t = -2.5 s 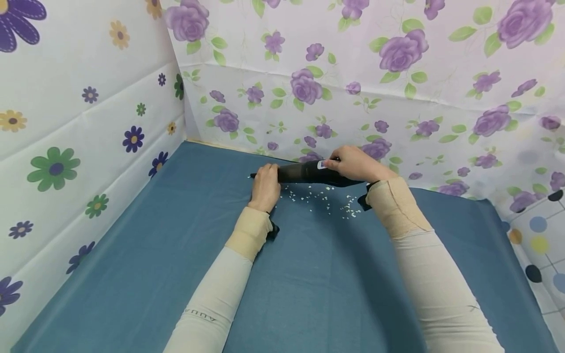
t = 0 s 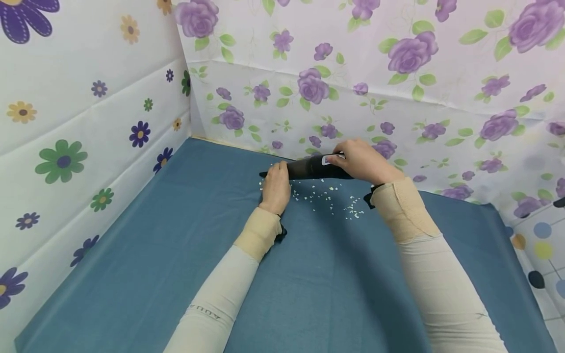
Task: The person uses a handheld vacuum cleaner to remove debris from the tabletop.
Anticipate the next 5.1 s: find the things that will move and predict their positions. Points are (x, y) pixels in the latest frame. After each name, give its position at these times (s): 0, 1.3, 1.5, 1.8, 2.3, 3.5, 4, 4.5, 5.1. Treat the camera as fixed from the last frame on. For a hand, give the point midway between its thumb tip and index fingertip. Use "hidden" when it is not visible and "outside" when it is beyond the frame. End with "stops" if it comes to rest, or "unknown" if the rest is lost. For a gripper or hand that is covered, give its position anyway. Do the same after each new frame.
right hand: (324, 160) (328, 161) (328, 158) (331, 158) (333, 155) (333, 145) (325, 142) stops

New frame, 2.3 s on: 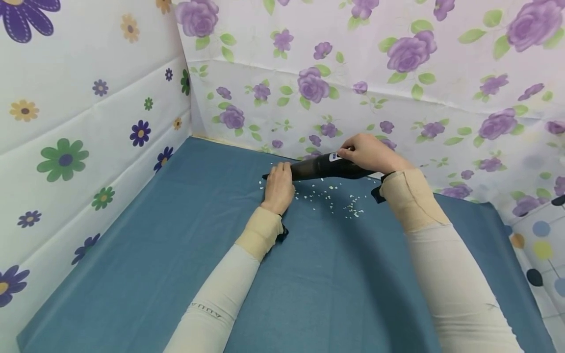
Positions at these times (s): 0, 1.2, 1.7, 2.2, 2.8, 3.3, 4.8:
black handheld vacuum cleaner: (321, 167) (319, 158) (314, 157) (315, 156) (312, 158) (316, 157) (319, 157)
right hand: (333, 154) (333, 144) (325, 141) (326, 139) (323, 142) (326, 143) (327, 138)

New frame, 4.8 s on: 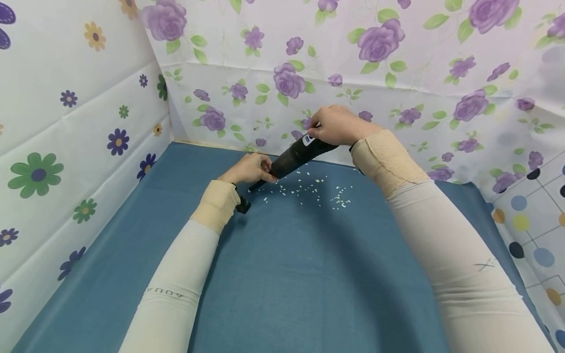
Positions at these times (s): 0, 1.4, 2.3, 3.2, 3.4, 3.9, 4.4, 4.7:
black handheld vacuum cleaner: (300, 152) (306, 155) (314, 157) (319, 162) (322, 163) (323, 165) stops
left hand: (270, 175) (276, 177) (281, 174) (285, 172) stops
right hand: (305, 133) (312, 137) (322, 141) (333, 151) (333, 151) (334, 155) stops

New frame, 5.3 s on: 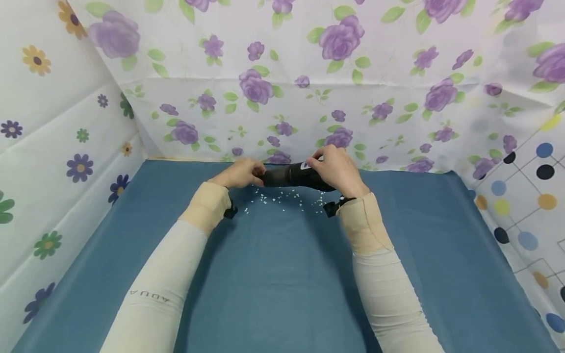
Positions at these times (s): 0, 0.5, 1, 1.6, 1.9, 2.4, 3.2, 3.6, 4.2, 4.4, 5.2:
black handheld vacuum cleaner: (297, 175) (296, 175) (294, 174) (305, 175) (307, 176) (311, 174) (309, 172) (313, 172) (314, 175) (316, 175) (318, 179)
left hand: (263, 181) (262, 181) (262, 180) (269, 178) (271, 179) (274, 181) (275, 180) (278, 179) (280, 181) stops
right hand: (305, 163) (304, 162) (304, 162) (315, 163) (318, 164) (320, 162) (317, 160) (322, 159) (323, 163) (324, 163) (326, 167)

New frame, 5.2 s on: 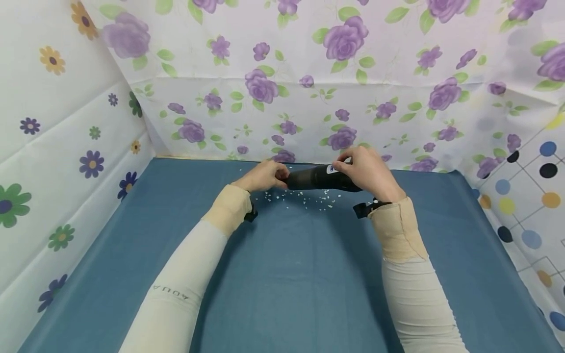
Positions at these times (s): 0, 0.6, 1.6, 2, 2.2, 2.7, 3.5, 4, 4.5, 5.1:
black handheld vacuum cleaner: (321, 177) (321, 181) (318, 187) (316, 187) (317, 185) (324, 187) (327, 189) stops
left hand: (286, 183) (285, 186) (284, 189) (283, 189) (283, 188) (288, 190) (291, 192) (290, 193) stops
right hand: (330, 165) (329, 170) (329, 178) (327, 177) (327, 176) (335, 178) (338, 178) stops

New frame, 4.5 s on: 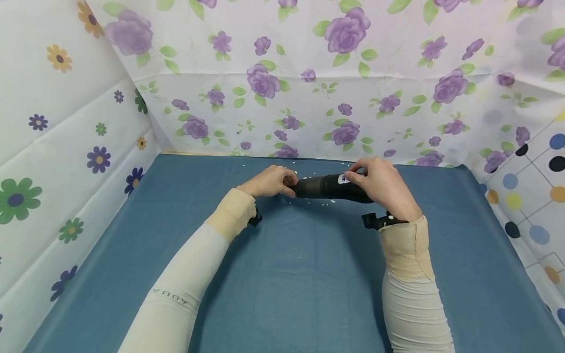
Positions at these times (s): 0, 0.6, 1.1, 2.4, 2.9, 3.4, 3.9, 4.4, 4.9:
black handheld vacuum cleaner: (330, 186) (332, 188) (333, 189) (320, 189) (317, 192) (319, 194) (320, 193) (317, 183) (311, 178)
left hand: (294, 191) (295, 192) (295, 194) (284, 193) (278, 198) (278, 200) (279, 199) (282, 185) (278, 175)
right hand: (341, 175) (343, 177) (344, 178) (332, 178) (328, 181) (328, 182) (330, 182) (328, 175) (322, 170)

